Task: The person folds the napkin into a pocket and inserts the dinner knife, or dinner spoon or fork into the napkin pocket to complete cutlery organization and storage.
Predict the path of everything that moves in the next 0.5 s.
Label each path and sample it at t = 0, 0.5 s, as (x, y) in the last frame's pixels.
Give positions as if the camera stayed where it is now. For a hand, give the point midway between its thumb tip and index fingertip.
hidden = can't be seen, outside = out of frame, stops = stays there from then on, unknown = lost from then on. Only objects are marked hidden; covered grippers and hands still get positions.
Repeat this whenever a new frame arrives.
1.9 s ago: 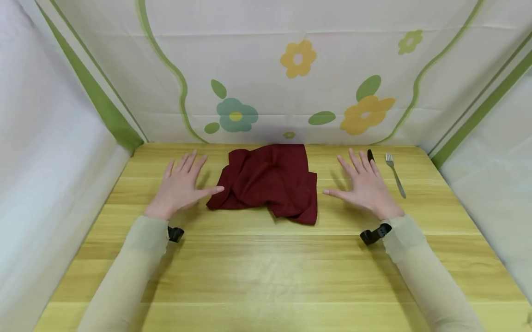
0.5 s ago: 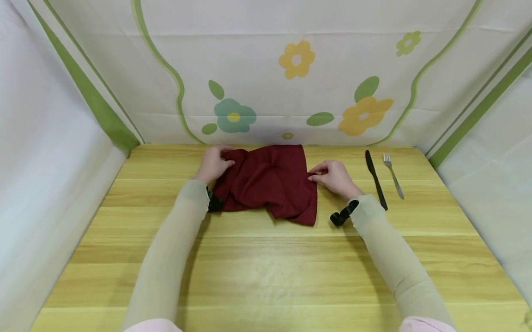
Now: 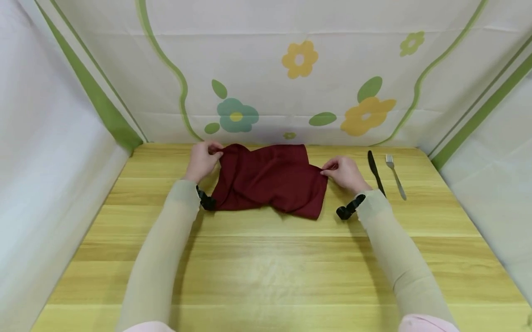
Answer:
left hand: (220, 150) (200, 144)
right hand: (322, 172) (341, 164)

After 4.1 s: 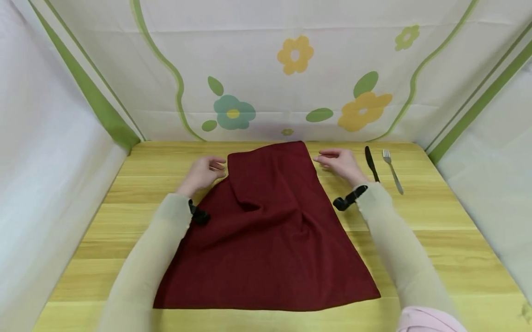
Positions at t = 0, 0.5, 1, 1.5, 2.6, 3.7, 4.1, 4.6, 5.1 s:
left hand: (224, 168) (229, 181) (193, 177) (201, 158) (185, 155) (224, 228) (225, 238) (230, 204) (230, 199)
right hand: (318, 155) (308, 159) (328, 160) (330, 158) (336, 159) (308, 219) (316, 229) (312, 203) unknown

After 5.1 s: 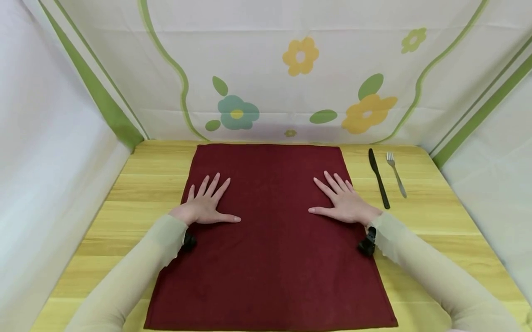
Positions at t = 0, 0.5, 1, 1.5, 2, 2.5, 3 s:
left hand: (232, 199) (235, 198) (221, 163) (202, 146) (200, 148) (202, 139) (197, 137)

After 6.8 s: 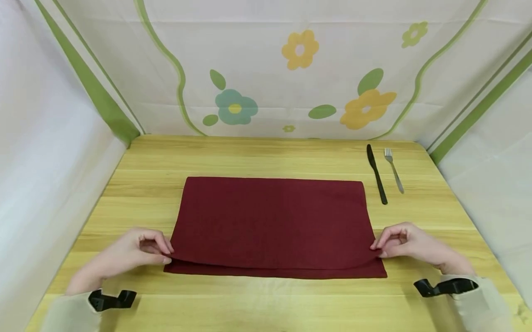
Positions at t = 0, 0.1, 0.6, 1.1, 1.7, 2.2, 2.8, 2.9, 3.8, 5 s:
dark red cloth napkin: (275, 225) (275, 225) (275, 225) (275, 227) (276, 228) (275, 219) (271, 197) stops
left hand: (165, 261) (167, 263) (163, 256) (171, 257) (188, 179) (189, 172) (186, 160) (185, 163) (173, 225) (170, 234)
right hand: (384, 253) (381, 254) (382, 256) (382, 256) (365, 187) (360, 179) (351, 161) (352, 164) (368, 224) (371, 229)

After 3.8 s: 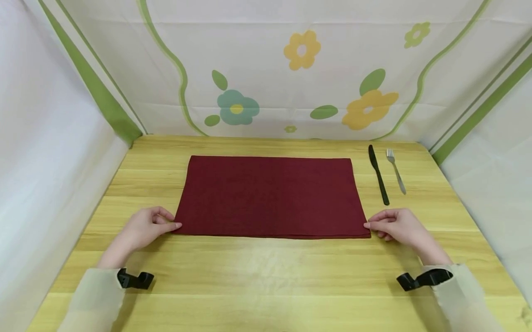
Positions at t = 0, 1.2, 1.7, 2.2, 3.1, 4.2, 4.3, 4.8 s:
left hand: (174, 225) (171, 234) (182, 199) (258, 167) (273, 179) (234, 165) (244, 162) (298, 160)
right hand: (369, 225) (372, 230) (369, 229) (367, 208) (284, 174) (328, 169) (337, 170) (365, 196)

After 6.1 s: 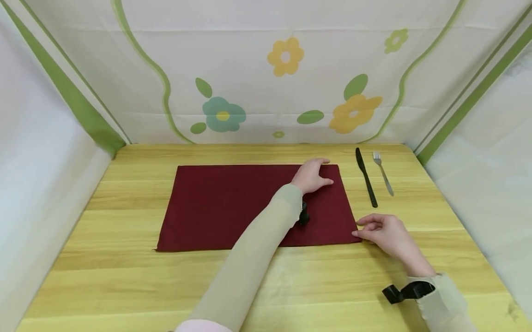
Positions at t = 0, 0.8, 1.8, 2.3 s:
left hand: (334, 171) (338, 162) (313, 156) (299, 157)
right hand: (358, 230) (357, 230) (355, 240) (346, 239)

